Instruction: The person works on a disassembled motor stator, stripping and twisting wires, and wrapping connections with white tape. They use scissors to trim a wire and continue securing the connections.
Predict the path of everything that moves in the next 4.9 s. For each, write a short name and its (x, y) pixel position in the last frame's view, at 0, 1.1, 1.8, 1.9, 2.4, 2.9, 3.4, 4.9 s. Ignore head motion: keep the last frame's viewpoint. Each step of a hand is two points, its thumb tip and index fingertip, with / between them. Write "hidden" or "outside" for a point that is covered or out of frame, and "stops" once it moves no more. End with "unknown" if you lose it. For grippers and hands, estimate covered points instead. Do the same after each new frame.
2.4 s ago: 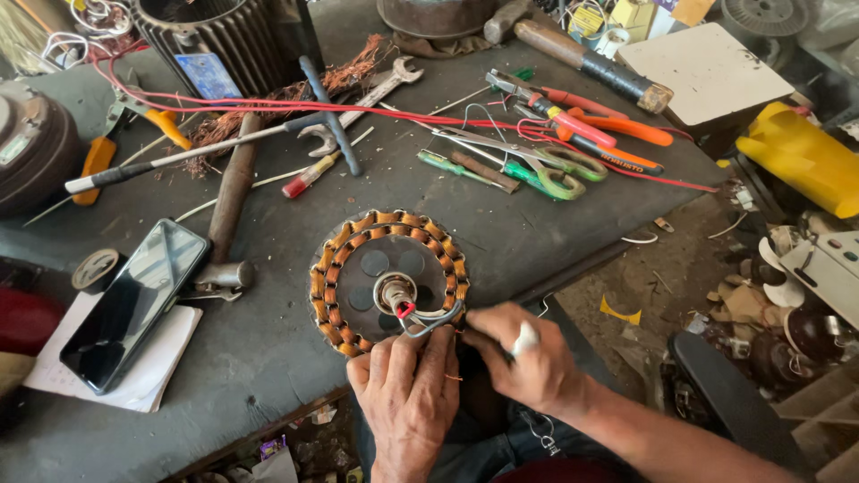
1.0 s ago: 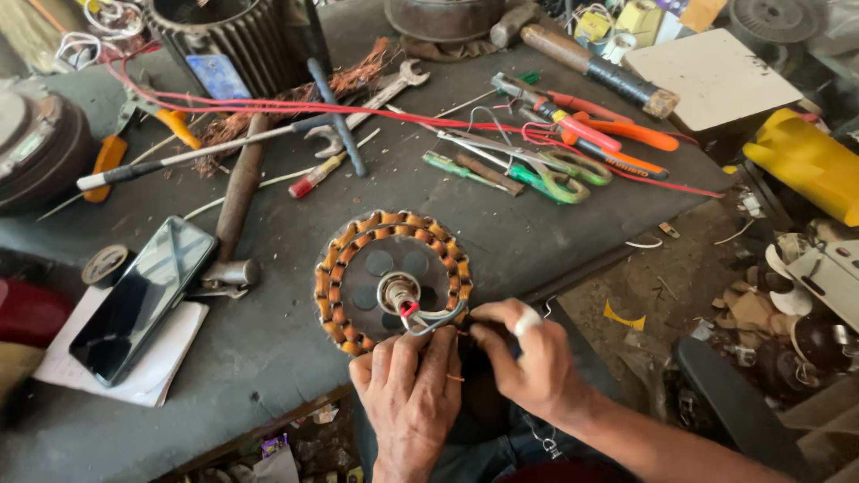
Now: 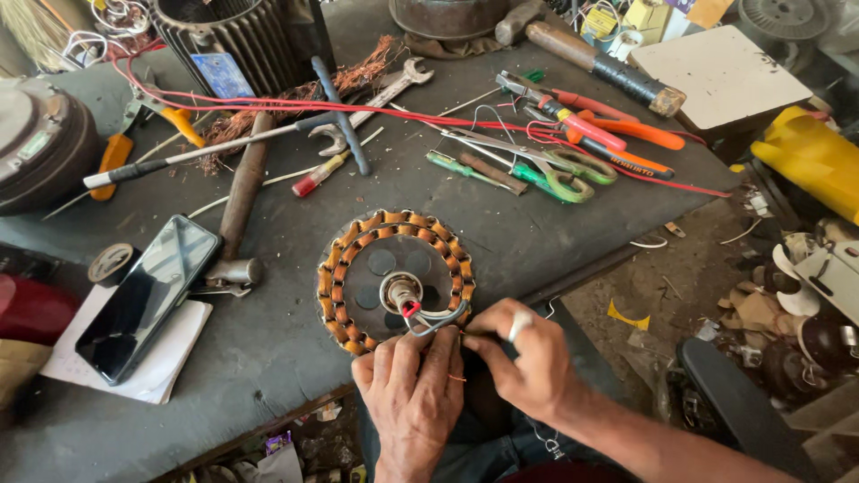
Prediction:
left hand: (452, 348)/(446, 321) (450, 348)/(444, 321) (449, 347)/(445, 328) (449, 346)/(443, 328) (450, 347)/(446, 328) (398, 347)/(390, 342) (393, 337)/(381, 270) (415, 324)/(378, 265)
right hand: (475, 336)/(476, 328) (476, 335)/(480, 325) (482, 336)/(479, 315) (478, 341)/(478, 307) (467, 327)/(471, 296) (426, 360)/(436, 330) (425, 342)/(431, 313) (439, 321)/(445, 300)

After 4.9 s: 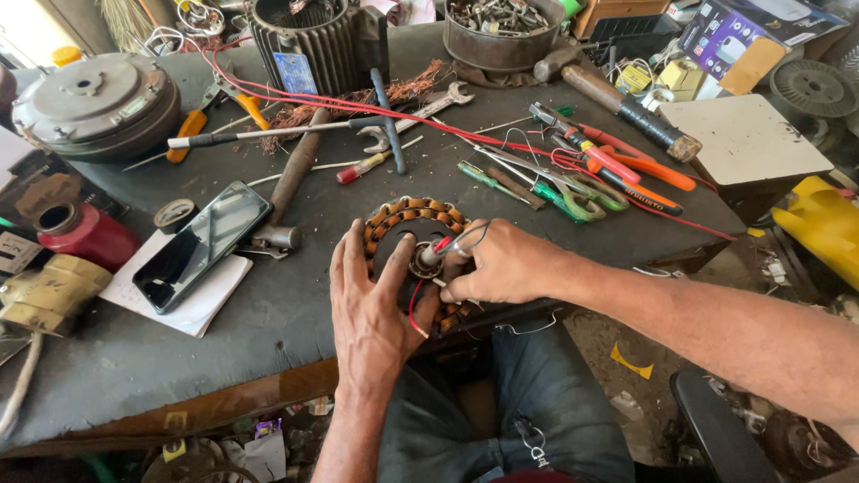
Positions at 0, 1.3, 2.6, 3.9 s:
left hand: (429, 297)/(407, 236) (418, 295)/(404, 243) (432, 328)/(446, 285) (431, 325)/(444, 286)
right hand: (450, 297)/(458, 283) (475, 311)/(460, 289) (476, 320)/(464, 300) (443, 263)/(437, 262)

